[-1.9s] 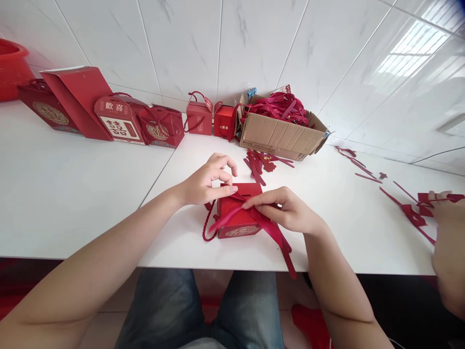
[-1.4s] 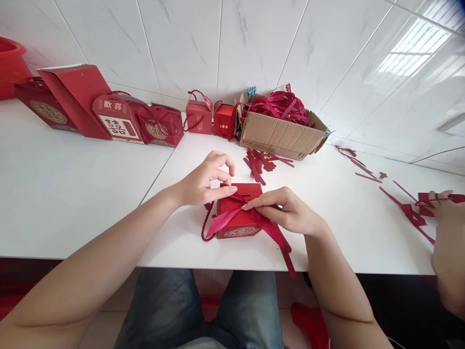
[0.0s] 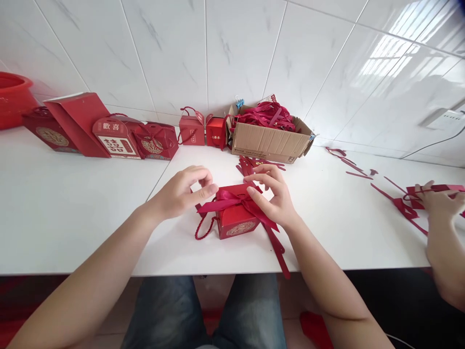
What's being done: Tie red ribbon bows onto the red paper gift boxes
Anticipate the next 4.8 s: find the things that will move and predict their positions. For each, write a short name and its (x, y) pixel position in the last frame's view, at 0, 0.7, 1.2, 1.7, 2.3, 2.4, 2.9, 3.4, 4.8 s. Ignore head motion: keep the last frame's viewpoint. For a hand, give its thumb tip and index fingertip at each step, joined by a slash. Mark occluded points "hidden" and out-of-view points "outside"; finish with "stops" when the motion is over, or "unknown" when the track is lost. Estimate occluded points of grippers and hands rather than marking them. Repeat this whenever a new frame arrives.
red gift box with ribbon bow: (237, 212) (238, 214) (235, 201) (307, 173) (330, 169) stops
gift box with cartoon wedding couple: hidden hidden hidden (142, 151) (142, 151) (142, 151) (146, 154) (241, 184) (230, 194)
left hand: (220, 190)/(207, 196) (225, 233)/(227, 245) (222, 221)/(219, 215) (216, 210)/(213, 214) (203, 190)/(203, 192) (186, 176)/(184, 171) (129, 145)/(124, 142) (232, 173)/(223, 161) (228, 175)/(220, 174)
right hand: (248, 190)/(245, 184) (234, 198)/(241, 202) (245, 218)/(242, 171) (300, 169)/(328, 166) (302, 175)/(314, 169) (300, 174)/(311, 168) (267, 177)/(269, 167) (257, 177)/(276, 147) (257, 173)/(252, 178)

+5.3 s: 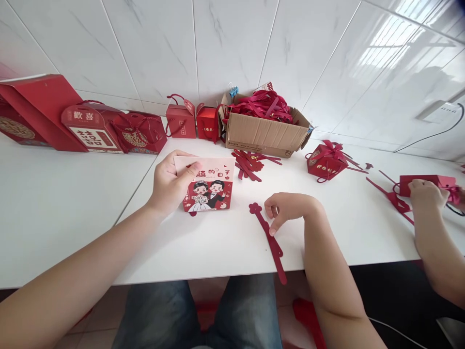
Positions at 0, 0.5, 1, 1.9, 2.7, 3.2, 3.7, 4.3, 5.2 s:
gift box with cartoon wedding couple: (208, 185) (208, 186) (208, 189) (207, 190) (209, 189) (209, 191) (218, 183) stops
red strap with flower-shaped end: (267, 230) (261, 191) (261, 181) (261, 181) (266, 182) (279, 159) hidden (232, 66) (207, 78)
plain red strap: (280, 269) (254, 198) (264, 168) stops
small gold fastener: hidden hidden hidden hidden hidden hidden (326, 68) (280, 87) (245, 113)
left hand: (202, 164)/(195, 163) (203, 168)/(195, 165) (200, 178)/(197, 177) (201, 179)/(199, 179) (202, 179)/(197, 178) (203, 176)/(198, 174) (184, 64)/(195, 92) (237, 80)/(233, 111) (240, 98)/(242, 112)
right hand: (268, 238)/(273, 222) (267, 188)/(277, 188) (256, 159)/(253, 156) (285, 173)/(290, 174) (281, 176)/(284, 177) (302, 154)/(305, 158) (314, 80)/(331, 95) (265, 94)/(286, 107) (246, 116)/(261, 119)

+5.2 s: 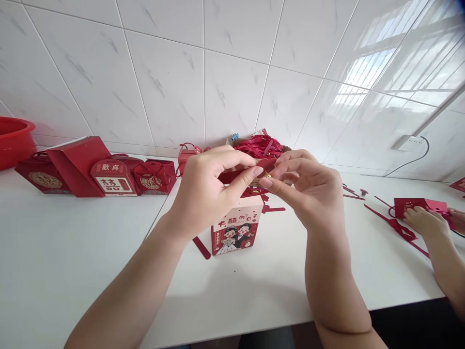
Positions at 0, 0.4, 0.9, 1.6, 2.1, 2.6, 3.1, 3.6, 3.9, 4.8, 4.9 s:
red strap with flower-shaped end: (243, 172) (246, 172) (248, 222) (244, 232) (230, 226) (236, 227) (234, 223) (228, 223) (228, 221) (239, 197) (237, 195)
left hand: (257, 169)/(258, 175) (258, 171)/(259, 177) (245, 179)/(248, 188) (241, 214)/(240, 204) (245, 209)/(235, 210) unknown
right hand: (263, 180)/(273, 181) (263, 182)/(274, 180) (276, 227)/(286, 225) (258, 224)/(258, 229) (245, 213)/(246, 214) (251, 215)/(252, 217) (249, 210)/(248, 212) (245, 210)/(247, 210) (243, 209)/(245, 204) (243, 205)/(255, 203) (243, 204)/(256, 202)

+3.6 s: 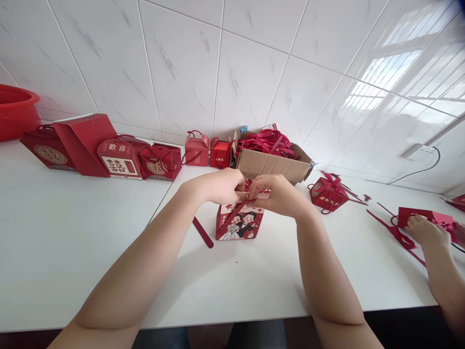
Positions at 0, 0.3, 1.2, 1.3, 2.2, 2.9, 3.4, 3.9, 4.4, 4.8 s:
gift box with cartoon wedding couple: (240, 217) (240, 217) (243, 214) (244, 213) (237, 180) (238, 193) (240, 200) (243, 191) (249, 189) (247, 185)
red strap with flower-shaped end: (234, 213) (234, 212) (247, 189) (245, 187) (240, 137) (244, 171) (246, 174) (244, 166) (242, 175) (242, 175)
left hand: (246, 201)/(233, 200) (242, 202)/(233, 199) (240, 188)/(246, 179) (240, 187)/(241, 177) (236, 123)/(237, 118) (250, 171)/(253, 177) (250, 173)/(254, 179) (245, 174)/(254, 173) (250, 177)/(255, 181) (254, 173)/(256, 178)
right hand: (252, 203)/(254, 203) (250, 202)/(252, 197) (250, 197)/(263, 196) (251, 196)/(264, 195) (258, 174)/(258, 179) (256, 182)/(254, 191) (252, 181)/(257, 186) (258, 170)/(262, 172) (260, 175)/(256, 172) (261, 171)/(261, 180)

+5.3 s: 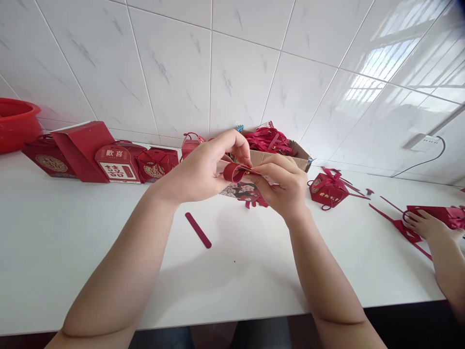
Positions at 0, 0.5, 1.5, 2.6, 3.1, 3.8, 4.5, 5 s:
gift box with cartoon wedding couple: (239, 188) (235, 199) (237, 206) (234, 200) (230, 206) (314, 184) stops
red strap with flower-shaped end: (235, 172) (240, 159) (241, 174) (237, 171) (237, 175) (334, 160) (330, 171) (330, 171)
tall plain red paper box: (84, 149) (84, 149) (84, 149) (84, 149) (84, 149) (84, 149) (84, 149) (155, 163)
left hand: (245, 176)/(248, 163) (246, 168)/(247, 155) (248, 175)/(246, 162) (245, 172)/(240, 167) (248, 166)/(242, 160) (229, 139)/(224, 137) (148, 128)/(87, 110) unknown
right hand: (249, 171)/(251, 179) (243, 170)/(252, 172) (240, 188)/(243, 183) (236, 186)/(236, 178) (234, 185)/(236, 179) (330, 171)/(330, 170) (340, 159)/(371, 149) unknown

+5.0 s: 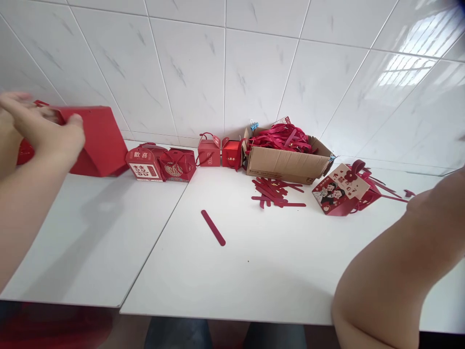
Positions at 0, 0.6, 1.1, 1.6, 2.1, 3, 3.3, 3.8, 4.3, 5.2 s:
tall plain red paper box: (172, 166) (235, 176) (232, 177) (229, 179) (229, 180) (228, 196) (228, 196) (228, 196) (228, 196) (229, 180)

